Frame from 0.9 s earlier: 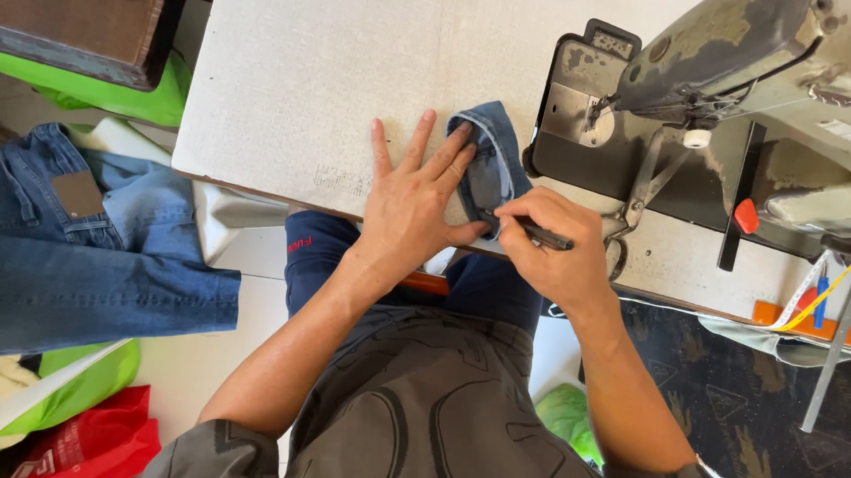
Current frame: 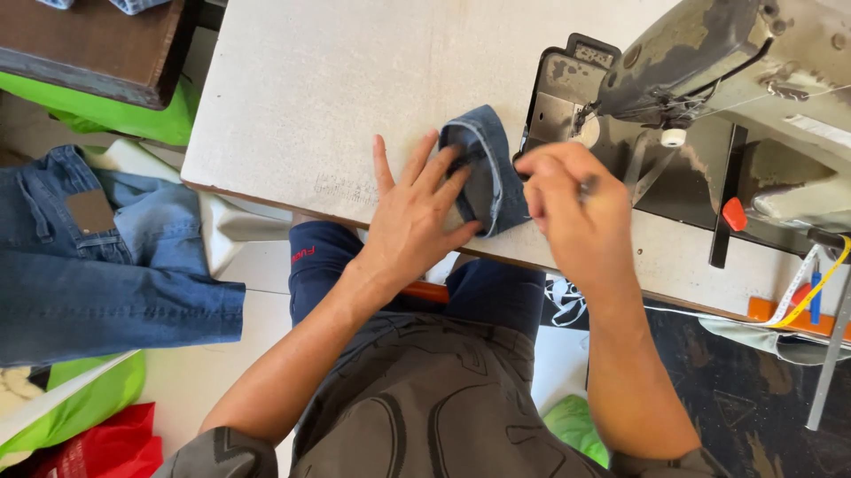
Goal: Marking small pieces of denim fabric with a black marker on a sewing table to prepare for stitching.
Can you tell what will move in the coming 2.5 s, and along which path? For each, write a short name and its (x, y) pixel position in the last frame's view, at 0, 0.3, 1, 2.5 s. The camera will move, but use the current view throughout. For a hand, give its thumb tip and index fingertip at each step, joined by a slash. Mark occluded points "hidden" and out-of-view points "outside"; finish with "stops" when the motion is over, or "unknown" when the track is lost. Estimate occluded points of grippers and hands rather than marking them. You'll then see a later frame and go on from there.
black marker: (582, 190) (573, 197) (552, 213) (799, 291)
left hand: (475, 225)/(468, 168) (474, 204)/(463, 156) (487, 213)/(470, 140) (467, 131)/(470, 125)
right hand: (545, 165)/(519, 176) (499, 182)/(524, 186) (510, 187)/(510, 190) (774, 271)/(828, 257)

